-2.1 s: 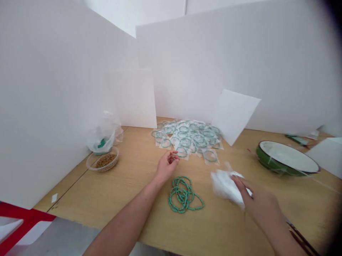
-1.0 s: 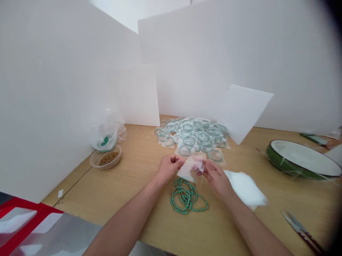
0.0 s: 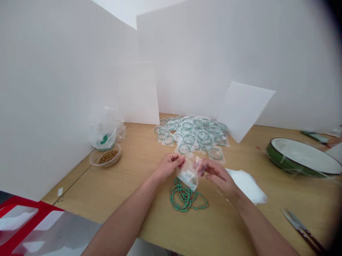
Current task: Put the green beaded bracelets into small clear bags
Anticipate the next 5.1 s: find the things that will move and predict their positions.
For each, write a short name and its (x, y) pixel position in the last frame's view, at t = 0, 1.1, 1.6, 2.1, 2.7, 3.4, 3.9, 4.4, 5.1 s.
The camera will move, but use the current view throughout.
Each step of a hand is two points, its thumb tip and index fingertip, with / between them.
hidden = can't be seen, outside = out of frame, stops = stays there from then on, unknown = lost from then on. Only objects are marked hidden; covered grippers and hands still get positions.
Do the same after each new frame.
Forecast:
small clear plastic bag: (189, 171) (182, 154) (187, 162) (188, 163) (191, 166) (194, 163) (192, 167) (195, 172) (195, 174)
green beaded bracelet: hidden (186, 184) (198, 160) (201, 159) (196, 165) (194, 161) (192, 166) (195, 171) (195, 175)
left hand: (187, 157)/(185, 165) (183, 157)/(179, 158) (187, 160)/(184, 161) (189, 162)/(186, 162) (193, 168)/(193, 165) (189, 159)/(190, 162) (187, 157)/(186, 156) (190, 160)/(188, 160) (195, 168)/(197, 170)
right hand: (203, 174)/(199, 172) (183, 189)/(184, 191) (207, 162)/(208, 162) (210, 160)/(210, 158) (204, 165)/(199, 160) (204, 164)/(202, 155) (203, 163)/(208, 151) (200, 164)/(199, 167) (200, 167)/(196, 166)

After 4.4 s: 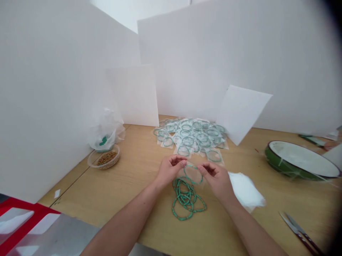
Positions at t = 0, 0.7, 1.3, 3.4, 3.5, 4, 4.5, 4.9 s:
small clear plastic bag: (193, 174) (193, 176) (193, 176) (188, 164) (188, 164) (188, 168) (189, 172) (190, 171)
green beaded bracelet: (193, 174) (193, 177) (193, 177) (188, 164) (188, 164) (189, 168) stops
left hand: (188, 162)/(186, 162) (193, 170)/(195, 172) (189, 166)/(190, 168) (178, 154)/(178, 155) (179, 155)/(178, 155) (183, 157)/(182, 154) (183, 160)/(180, 159) (182, 160)/(178, 159)
right hand: (199, 166)/(198, 169) (198, 169)/(194, 168) (210, 163)/(210, 165) unknown

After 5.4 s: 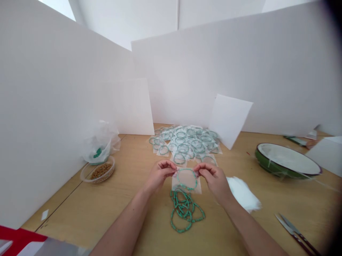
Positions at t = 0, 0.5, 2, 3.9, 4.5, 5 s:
small clear plastic bag: hidden hidden hidden (234, 192) (184, 170) (185, 179)
left hand: (177, 170)/(175, 169) (173, 173)/(173, 172) (187, 175)/(187, 168) (177, 167)/(175, 160) (184, 170)/(183, 175) (179, 168)/(184, 176)
right hand: (198, 169)/(195, 171) (193, 169)/(194, 170) (188, 174)/(192, 158) (237, 185)/(232, 184) (189, 171)/(184, 164) (193, 173)/(192, 173)

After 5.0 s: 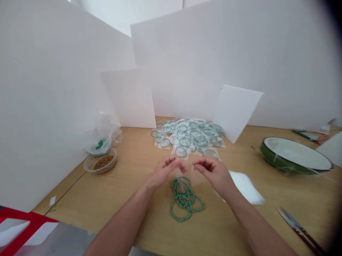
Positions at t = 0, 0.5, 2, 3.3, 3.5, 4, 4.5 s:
small clear plastic bag: (185, 171) (179, 163) (186, 167) (188, 177) (189, 177) (188, 174) (188, 178)
green beaded bracelet: hidden hidden (190, 166) (188, 175) (191, 177) (189, 175) (188, 179)
left hand: (180, 161)/(185, 169) (177, 156)/(174, 160) (188, 169)/(186, 166) (187, 166)/(187, 166) (187, 166)/(186, 164) (184, 162)/(184, 165) (188, 171)/(190, 173)
right hand: (194, 166)/(193, 165) (186, 177)/(188, 182) (196, 164)/(194, 162) (193, 167)/(193, 162) (195, 166)/(194, 159) (195, 167)/(192, 160) (194, 170)/(191, 171)

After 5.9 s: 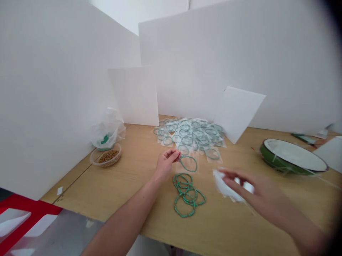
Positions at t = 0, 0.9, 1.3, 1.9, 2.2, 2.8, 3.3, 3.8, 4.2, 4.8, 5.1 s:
small clear plastic bag: (188, 163) (191, 167) (192, 167) (196, 167) (197, 168) (196, 169) (193, 169) stops
green beaded bracelet: (188, 164) (192, 167) (193, 167) (196, 166) (197, 167) (196, 168) (194, 169) (195, 168) (193, 170) stops
left hand: (180, 152)/(179, 154) (186, 157)/(184, 155) (184, 157)/(182, 156) (184, 159)/(183, 159) (185, 161)/(184, 161) (182, 161)/(182, 161) stops
right hand: (216, 176)/(214, 168) (199, 160)/(200, 159) (200, 159)/(202, 158) (203, 158)/(207, 159) (204, 158)/(207, 159) (205, 160)/(206, 159) (205, 157)/(206, 160) (205, 165)/(199, 152) (200, 161)/(198, 162) (202, 161)/(200, 161) (202, 161)/(203, 163)

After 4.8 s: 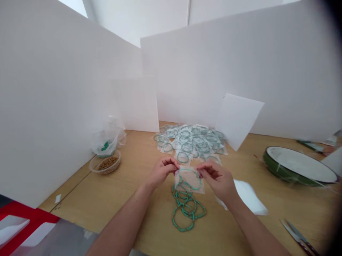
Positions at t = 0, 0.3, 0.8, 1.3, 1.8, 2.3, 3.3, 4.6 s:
small clear plastic bag: (189, 179) (190, 179) (190, 182) (189, 179) (184, 177) (187, 181) (190, 171) hidden
green beaded bracelet: (190, 179) (191, 179) (190, 182) (190, 179) (185, 177) (187, 182) (190, 172) hidden
left hand: (178, 169)/(178, 168) (178, 169)/(178, 169) (177, 171)/(178, 171) (175, 159)/(176, 157) (186, 170)/(182, 168) (189, 173)/(186, 167) (177, 159)/(175, 153) (180, 165)/(180, 161)
right hand: (200, 170)/(198, 170) (200, 170)/(201, 173) (202, 171)/(198, 172) (197, 170)/(202, 165) (198, 169)/(199, 167) (190, 173)/(191, 179) (198, 175)/(196, 175) (268, 230)/(259, 221)

